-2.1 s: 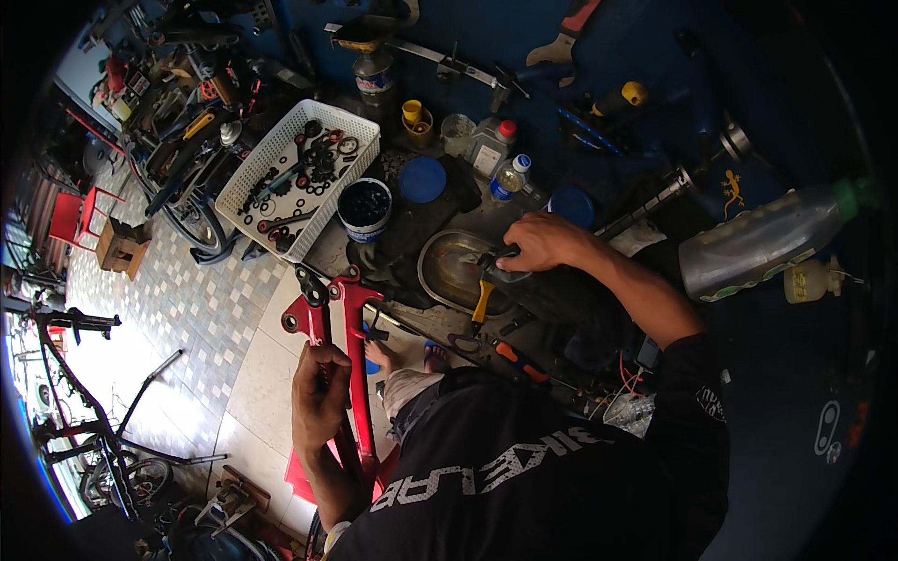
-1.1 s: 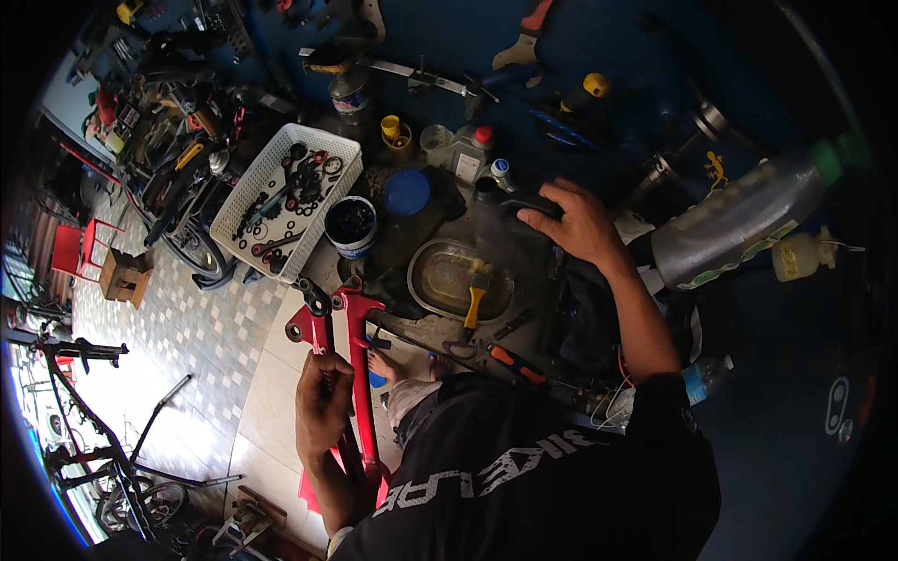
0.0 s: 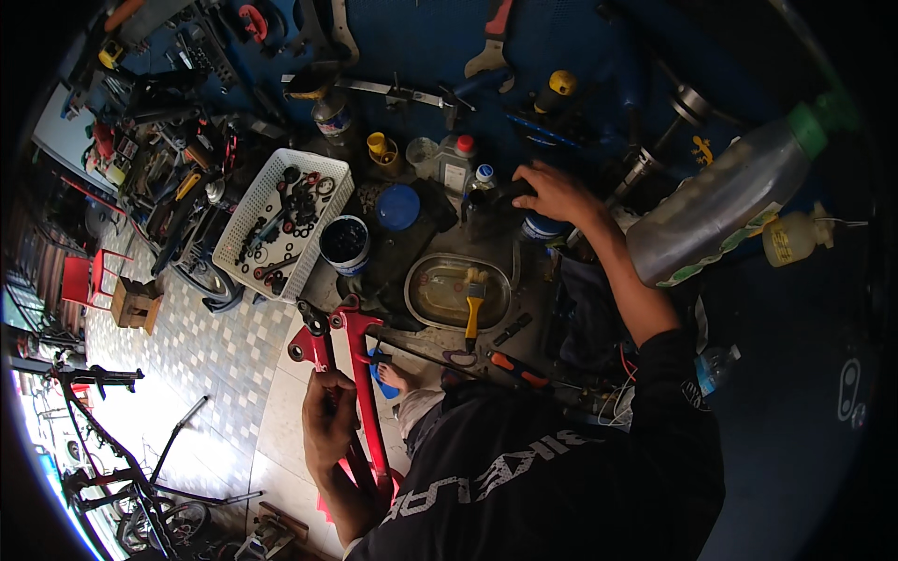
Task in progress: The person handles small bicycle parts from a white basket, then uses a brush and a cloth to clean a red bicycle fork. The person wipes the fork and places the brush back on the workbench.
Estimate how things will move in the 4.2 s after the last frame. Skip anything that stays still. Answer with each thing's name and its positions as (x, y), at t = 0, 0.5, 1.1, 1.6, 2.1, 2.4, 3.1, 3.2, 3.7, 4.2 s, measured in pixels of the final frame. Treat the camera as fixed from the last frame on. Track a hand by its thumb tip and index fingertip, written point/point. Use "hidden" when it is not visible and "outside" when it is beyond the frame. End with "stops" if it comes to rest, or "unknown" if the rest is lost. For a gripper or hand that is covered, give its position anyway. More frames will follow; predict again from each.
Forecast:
red bicycle fork: (354, 393) (352, 394) (354, 394) (359, 389) (361, 388) (365, 388) (394, 326) (369, 326) (333, 322) (315, 341)
left hand: (350, 389)/(346, 384) (352, 389)/(348, 387) (354, 387)/(351, 385) (359, 385)/(357, 383) (361, 384)/(360, 382) (364, 384)/(362, 382) (378, 378)/(400, 374) (379, 357)/(406, 347) (344, 334)/(355, 318) (314, 286)/(333, 299)
right hand: (517, 201)/(519, 176) (488, 207)/(479, 180) (477, 217)/(479, 185) (478, 213)/(477, 190) (470, 211)/(465, 189) (466, 214)/(474, 190) (437, 316)/(421, 314) (437, 311)/(421, 308) (450, 294)/(429, 288) (488, 326)/(465, 317)

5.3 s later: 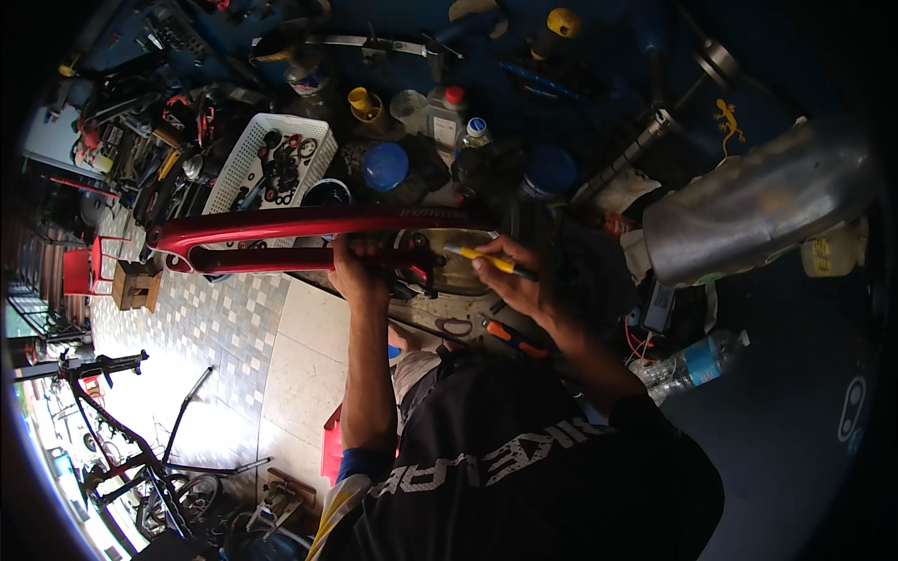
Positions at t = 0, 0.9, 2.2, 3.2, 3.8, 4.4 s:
red bicycle fork: (323, 233) (317, 238) (316, 245) (312, 297) (317, 262) (321, 257)
yellow-handled brush: (484, 258) (449, 271) (469, 265) (501, 244) (506, 242) (493, 251)
left hand: (341, 228)/(347, 243) (338, 230)/(348, 251) (344, 239)/(348, 255) (334, 236)/(342, 260) (372, 215)/(366, 237) (366, 215)/(359, 238)
right hand: (471, 266)/(473, 258) (443, 269)/(445, 258) (441, 271)/(442, 250) (477, 249)/(486, 248) (467, 249)/(478, 246) (460, 256)/(469, 251)

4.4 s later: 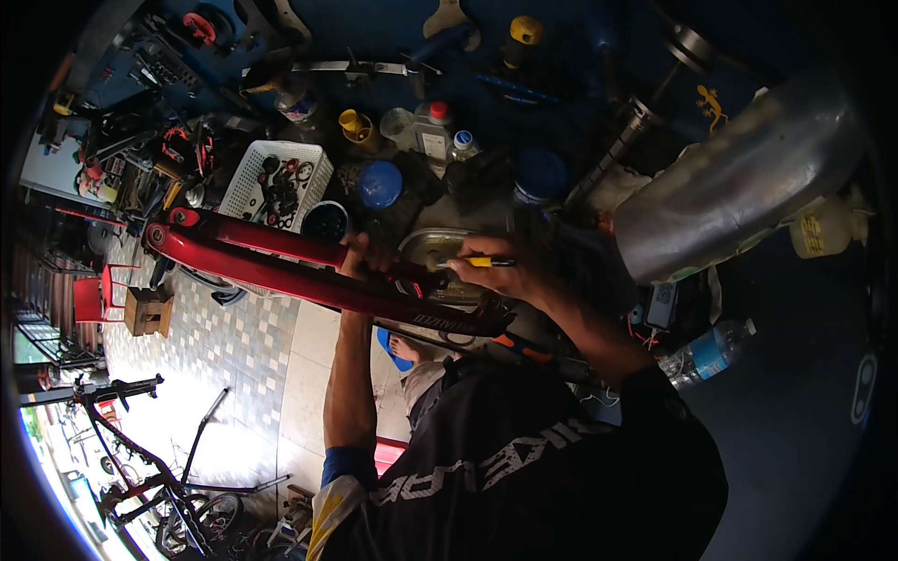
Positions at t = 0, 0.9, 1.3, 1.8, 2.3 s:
red bicycle fork: (323, 276) (320, 307) (317, 293) (322, 262) (321, 254)
yellow-handled brush: (474, 262) (497, 258) (499, 258) (524, 247) (519, 251)
left hand: (363, 233)/(358, 256) (337, 255)/(345, 277) (334, 255)/(340, 275) (329, 246)/(335, 247) (333, 240)/(339, 237)
right hand: (456, 267)/(465, 262) (488, 264)/(497, 256) (492, 265)/(499, 256) (516, 246)/(518, 244) (506, 251)/(510, 248)

